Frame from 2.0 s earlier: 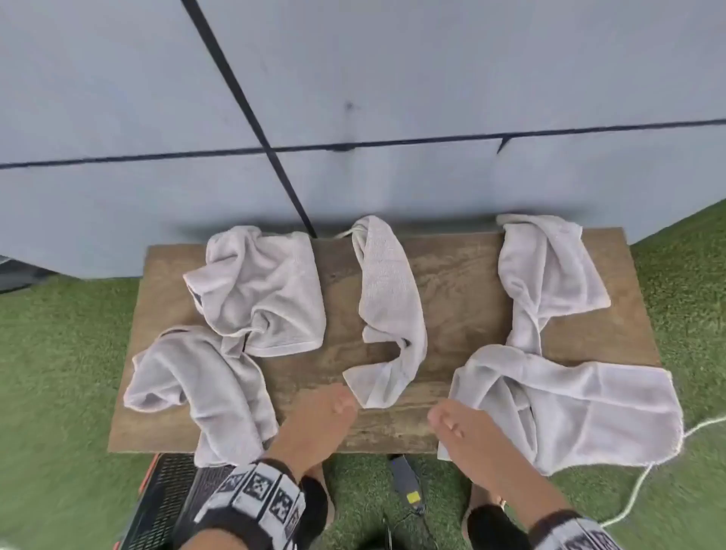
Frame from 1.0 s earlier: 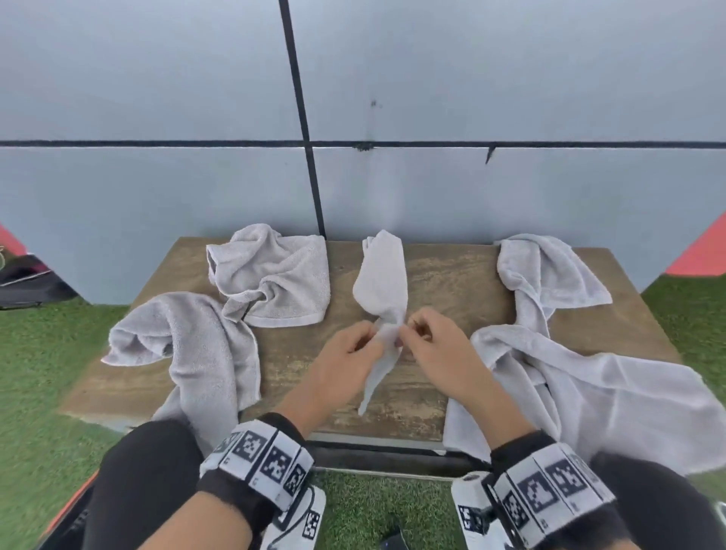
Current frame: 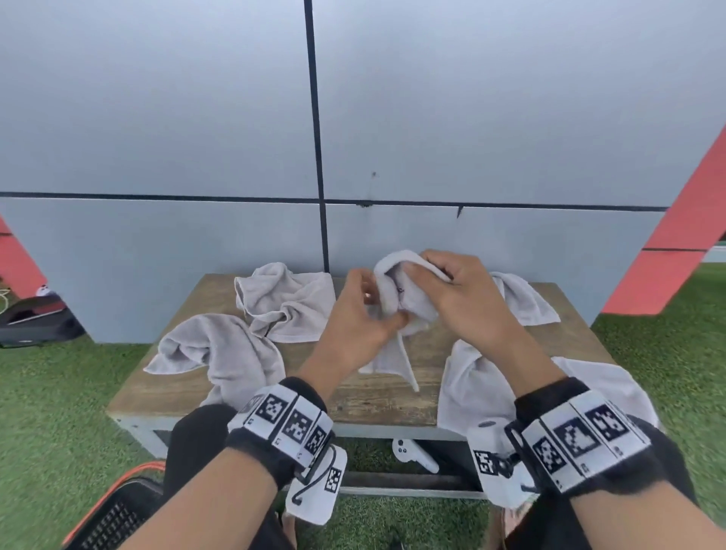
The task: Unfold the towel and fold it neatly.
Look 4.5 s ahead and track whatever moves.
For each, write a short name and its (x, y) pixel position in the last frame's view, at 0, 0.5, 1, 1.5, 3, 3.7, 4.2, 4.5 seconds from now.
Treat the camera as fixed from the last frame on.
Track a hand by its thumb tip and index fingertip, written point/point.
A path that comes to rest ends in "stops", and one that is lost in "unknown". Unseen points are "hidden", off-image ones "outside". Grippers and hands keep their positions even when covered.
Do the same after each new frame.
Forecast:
grey towel with checkered stripe: (399, 308) (405, 333) (405, 358) (403, 374) (399, 232) (405, 227) (416, 233) (413, 245)
left hand: (406, 312)/(385, 287) (343, 286)/(345, 291) (334, 327)/(344, 315) (355, 326)/(353, 342) (347, 194)/(347, 200) (333, 183)/(348, 182) (358, 196)/(366, 188) (349, 213)/(359, 212)
right hand: (408, 264)/(429, 294) (472, 262)/(490, 289) (468, 291)/(474, 308) (460, 325)/(473, 338) (454, 196)/(458, 210) (468, 184)/(461, 178) (481, 200)/(474, 195) (481, 221)/(474, 225)

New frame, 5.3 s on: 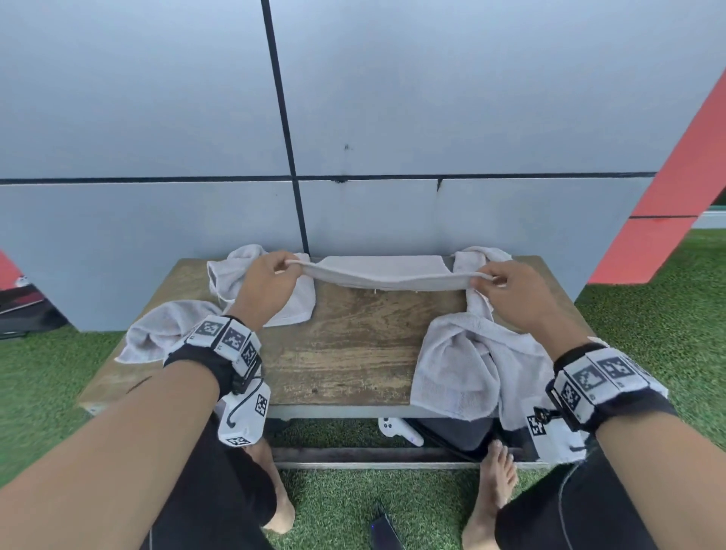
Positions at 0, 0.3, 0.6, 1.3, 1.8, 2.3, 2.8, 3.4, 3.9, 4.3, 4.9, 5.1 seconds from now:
grey towel with checkered stripe: (383, 273) (381, 301) (381, 307) (381, 342) (382, 325) (382, 314) (380, 324) (377, 318) (365, 326) (365, 344) (380, 329) (378, 328)
left hand: (295, 265)/(304, 270) (283, 273)/(278, 290) (285, 282)/(287, 298) (296, 345)/(304, 359) (306, 277)/(310, 284) (317, 252)/(318, 257) (339, 269)/(334, 271) (302, 295)/(307, 291) (284, 309)/(288, 308) (390, 313)/(378, 306) (397, 288)/(389, 285) (401, 287)/(389, 286)
right hand: (473, 278)/(472, 287) (482, 287)/(481, 297) (478, 285)/(472, 294) (453, 334)/(452, 349) (451, 272)/(448, 282) (434, 251)/(441, 261) (414, 269)/(420, 272) (431, 274)/(430, 272) (430, 290)/(434, 290) (387, 301)/(384, 300) (400, 283)/(392, 272) (399, 284)/(391, 277)

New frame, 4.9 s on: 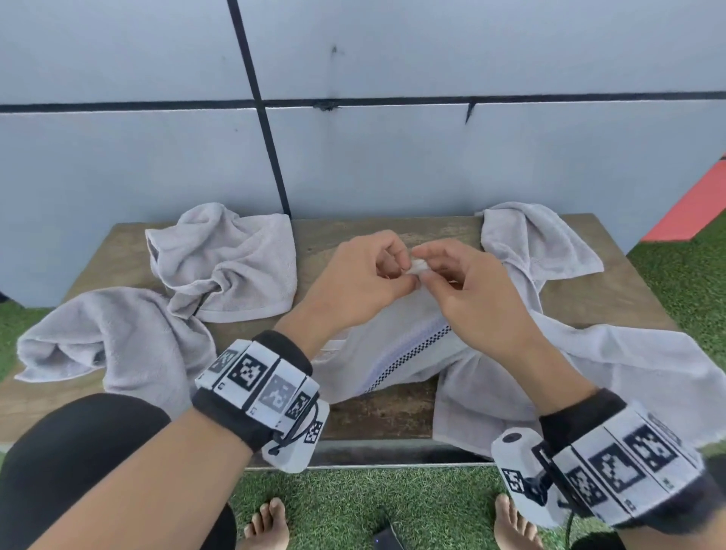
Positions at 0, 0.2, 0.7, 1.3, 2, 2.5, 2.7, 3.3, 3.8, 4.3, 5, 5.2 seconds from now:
grey towel with checkered stripe: (391, 344) (389, 344) (384, 351) (390, 353) (388, 350) (389, 350) (389, 350) (389, 352) (396, 344) (399, 345) (406, 337) (403, 333)
left hand: (417, 280)/(404, 274) (423, 279)/(405, 276) (403, 289)/(395, 289) (415, 291)/(405, 289) (409, 282)/(408, 278) (416, 282)/(411, 279) (414, 282)/(413, 281) (418, 292)/(412, 295) (421, 294)/(401, 285) (428, 304)/(408, 297) (406, 314)/(399, 321) (373, 328)/(368, 333)
right hand: (422, 272)/(409, 255) (420, 273)/(408, 264) (412, 281)/(403, 277) (417, 281)/(410, 279) (419, 273)/(413, 272) (414, 274)/(414, 277) (414, 273)/(414, 276) (416, 276)/(415, 283) (424, 273)/(424, 283) (426, 275)/(423, 284) (446, 263)/(447, 279) (463, 260)/(460, 274)

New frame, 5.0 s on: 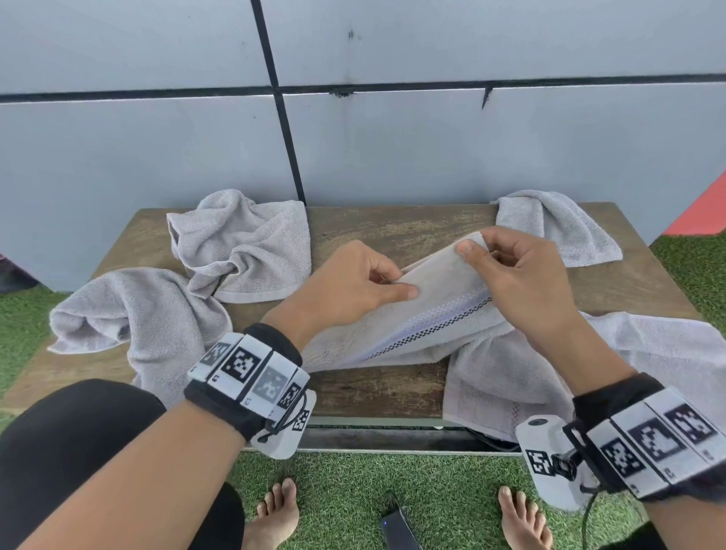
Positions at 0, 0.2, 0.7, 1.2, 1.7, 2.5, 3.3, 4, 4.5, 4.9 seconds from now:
grey towel with checkered stripe: (417, 315) (415, 311) (395, 313) (391, 319) (396, 260) (352, 409) (355, 360) (354, 356) (350, 349) (322, 260)
left hand: (418, 292)/(411, 299) (385, 306)/(380, 311) (290, 312)/(283, 332) (274, 321)/(266, 327) (248, 156)/(236, 166) (223, 409)/(216, 415) (254, 326)/(244, 338) (252, 321)/(247, 330) (249, 321)/(241, 318) (204, 300)/(191, 290)
right hand: (459, 241)/(460, 258) (476, 239)/(473, 254) (486, 239)/(493, 263) (494, 250)/(511, 283) (553, 125)/(564, 130) (500, 398)/(511, 409) (439, 298)/(454, 308) (431, 297)/(434, 300) (437, 286)/(440, 294) (445, 256)/(440, 246)

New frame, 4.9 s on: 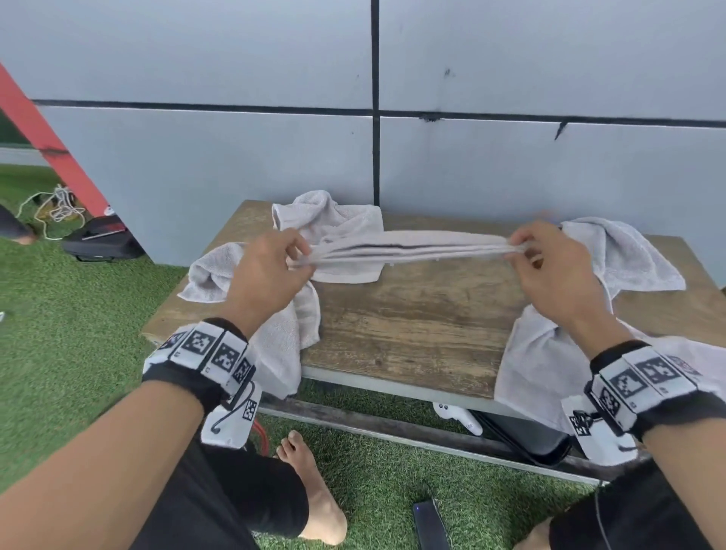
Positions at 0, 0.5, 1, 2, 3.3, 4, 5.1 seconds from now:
grey towel with checkered stripe: (411, 246) (403, 315) (405, 320) (405, 319) (403, 318) (411, 321) (418, 322)
left hand: (313, 266)/(308, 256) (326, 331)/(308, 345) (311, 319)/(298, 331) (377, 305)/(374, 289) (378, 310)/(373, 280) (377, 313)/(347, 280) (383, 333)/(367, 313)
right hand: (513, 256)/(510, 247) (497, 335)/(513, 357) (504, 330)/(508, 338) (432, 331)/(433, 313) (432, 316)/(452, 287) (468, 318)/(483, 294) (456, 345)/(458, 343)

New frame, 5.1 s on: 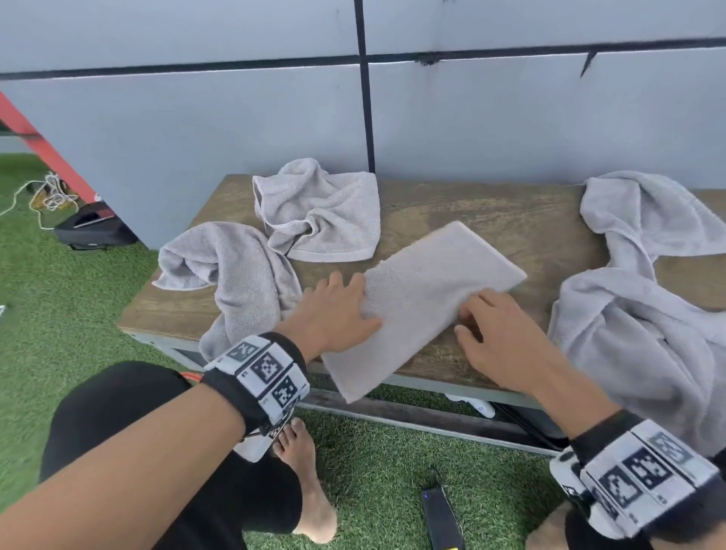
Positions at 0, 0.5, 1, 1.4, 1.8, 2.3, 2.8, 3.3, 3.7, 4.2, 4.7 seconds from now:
grey towel with checkered stripe: (417, 304) (439, 303) (442, 288) (443, 284) (438, 320) (435, 309) (434, 299) (434, 300) (433, 298) stops
left hand: (377, 319)/(360, 296) (358, 384)/(429, 327) (420, 299)/(408, 314) (395, 262)/(390, 298) (411, 308)/(407, 322) (404, 282)/(388, 295) (399, 272)/(387, 283) (398, 273)/(382, 273) (440, 316)/(429, 275) (398, 278)/(384, 246) (427, 317)/(417, 271)
right hand: (461, 329)/(464, 327) (506, 333)/(472, 300) (524, 363)/(475, 315) (497, 313)/(482, 310) (480, 317)/(488, 340) (470, 293)/(474, 307) (473, 279)/(480, 293) (474, 279)/(484, 292) (445, 304)/(434, 273) (454, 279)/(473, 306) (446, 298)/(442, 263)

